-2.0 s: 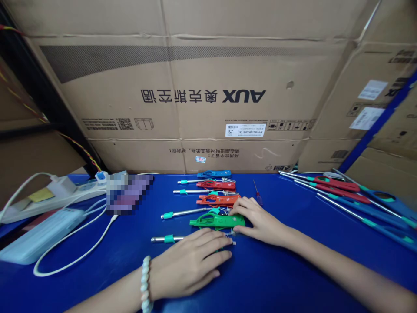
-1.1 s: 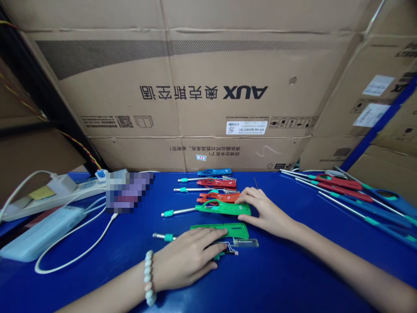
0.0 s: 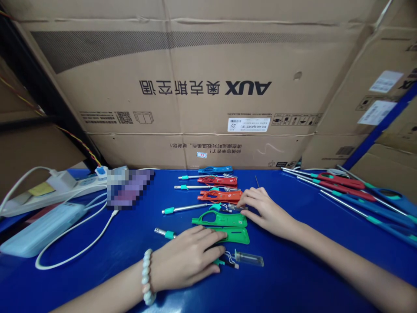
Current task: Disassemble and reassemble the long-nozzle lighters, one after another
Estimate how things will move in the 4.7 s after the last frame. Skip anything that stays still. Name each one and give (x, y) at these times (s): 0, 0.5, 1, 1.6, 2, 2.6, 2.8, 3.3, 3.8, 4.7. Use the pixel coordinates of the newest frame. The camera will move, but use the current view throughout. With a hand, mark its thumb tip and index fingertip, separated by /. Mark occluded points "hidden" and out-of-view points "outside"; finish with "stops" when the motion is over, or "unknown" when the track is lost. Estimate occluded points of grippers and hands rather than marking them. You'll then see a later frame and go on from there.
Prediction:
clear lighter gas tank: (250, 258) (250, 258) (249, 257) (259, 227) (259, 226) (243, 225) (239, 225) (238, 223) (239, 224) (239, 227)
left hand: (222, 268)/(228, 252) (220, 258)/(228, 246) (216, 240)/(221, 241) (242, 219)/(238, 218) (235, 212)/(235, 217) (222, 211)/(227, 209) (221, 214)/(227, 224) (223, 212)/(223, 217) (225, 215)/(223, 219) (231, 221)/(225, 226)
right hand: (242, 209)/(239, 211) (248, 210)/(251, 215) (258, 262)/(262, 259) (270, 231)/(273, 232) (270, 231)/(273, 231) (252, 233)/(254, 232) (247, 231)/(248, 231) (245, 229)/(245, 229) (243, 228)/(244, 226) (242, 231)/(241, 231)

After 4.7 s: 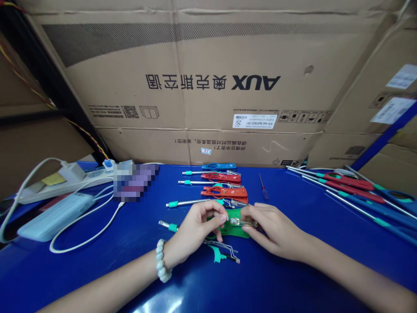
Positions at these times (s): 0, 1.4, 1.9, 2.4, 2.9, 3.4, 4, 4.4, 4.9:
clear lighter gas tank: (241, 223) (241, 222) (242, 220) (239, 220) (237, 222) (236, 223) (236, 219) (239, 211) (245, 201)
left hand: (233, 216)/(227, 220) (233, 219)/(226, 231) (233, 217)/(228, 227) (230, 217)/(228, 229) (228, 219)/(227, 232) (229, 222)/(227, 236) (231, 219)/(226, 229) (226, 211)/(227, 219) (219, 211)/(222, 216)
right hand: (245, 226)/(243, 226) (245, 226)/(242, 225) (245, 223)/(242, 221) (245, 223)/(234, 219) (246, 223)/(235, 219) (244, 224)/(235, 222) (241, 220)/(235, 218) (243, 215)/(238, 213) (247, 205)/(244, 205)

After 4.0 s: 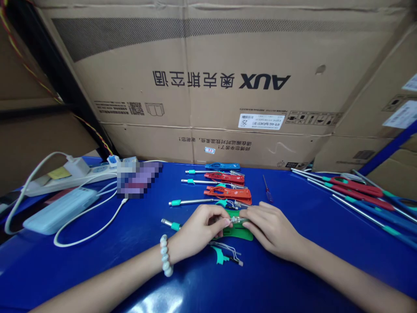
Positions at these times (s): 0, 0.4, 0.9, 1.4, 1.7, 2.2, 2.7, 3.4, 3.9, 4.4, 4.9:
metal lighter nozzle with teal collar and wires: (175, 226) (175, 226) (175, 226) (175, 226) (175, 226) (183, 229) stops
clear lighter gas tank: (240, 220) (244, 212) (250, 203) (256, 204) (252, 208) (251, 208) (251, 208) (250, 211) (248, 233) stops
left hand: (236, 221)/(230, 230) (230, 212)/(231, 220) (223, 211)/(226, 217) (223, 233)/(221, 237) (236, 245)/(234, 249) (235, 249)/(235, 253) (235, 250)/(233, 254) (233, 236)/(234, 242) (236, 235)/(237, 239) (242, 242)/(236, 244) (240, 244)/(236, 246)
right hand: (246, 222)/(239, 220) (248, 217)/(242, 214) (252, 207)/(249, 207) (252, 207)/(249, 207) (251, 212)/(248, 213) (250, 212)/(248, 213) (252, 212)/(249, 213) (251, 216)/(247, 218) (250, 234)/(252, 240) (248, 235)/(251, 240) (248, 238)/(252, 243)

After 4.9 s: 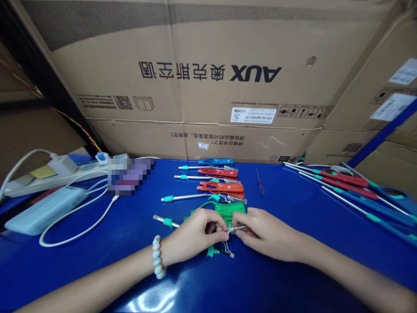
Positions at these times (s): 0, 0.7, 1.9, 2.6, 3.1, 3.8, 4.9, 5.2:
left hand: (231, 236)/(227, 238) (227, 228)/(226, 235) (226, 232)/(224, 240) stops

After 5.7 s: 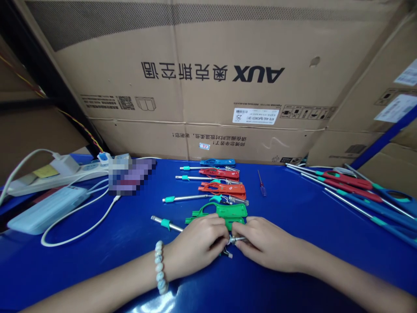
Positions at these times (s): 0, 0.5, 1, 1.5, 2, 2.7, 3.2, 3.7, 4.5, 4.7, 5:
metal lighter nozzle with teal collar and wires: (175, 227) (192, 234) (189, 242) (183, 241) (186, 225) (184, 227) (185, 228) (184, 228) (193, 226) stops
clear lighter gas tank: (238, 239) (242, 232) (241, 234) (244, 233) (240, 220) (235, 223) (235, 228) (234, 229) stops
left hand: (228, 238)/(228, 246) (190, 224)/(194, 228) (182, 236)/(185, 245) (183, 241)/(185, 245) (184, 227)/(205, 220) (179, 227)/(199, 227) (181, 229)/(199, 231) (182, 224)/(197, 229) (185, 224)/(196, 231) (185, 226)/(197, 231) (198, 225)/(197, 228)
right hand: (237, 241)/(240, 244) (239, 237)/(240, 235) (242, 233)/(241, 238) (243, 236)/(242, 235) (234, 223)/(232, 221) (234, 224)/(229, 222) (234, 230)/(230, 229) (233, 230)/(231, 231) (230, 231)/(231, 233) (230, 230)/(233, 234) (230, 229)/(225, 225)

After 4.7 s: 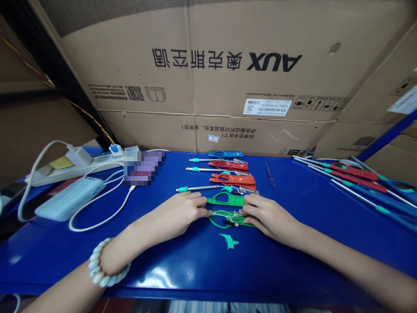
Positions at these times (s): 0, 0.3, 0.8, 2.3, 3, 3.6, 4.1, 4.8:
metal lighter nozzle with teal collar and wires: (207, 213) (209, 213) (172, 215) (168, 219) (168, 216) (172, 216) (171, 216) (204, 214)
left hand: (201, 213)/(212, 217) (214, 211)/(212, 215) (218, 210)/(220, 214) (217, 213)/(221, 218) (219, 214)/(218, 216) (217, 213)/(216, 215) (217, 212)/(219, 217) (210, 205)/(215, 211)
right hand: (243, 217)/(246, 220) (243, 216)/(237, 212) (243, 217)/(230, 215) (242, 218)/(230, 217) (239, 221)/(232, 215) (241, 221)/(231, 216) (241, 221)/(231, 215) (249, 215)/(244, 218)

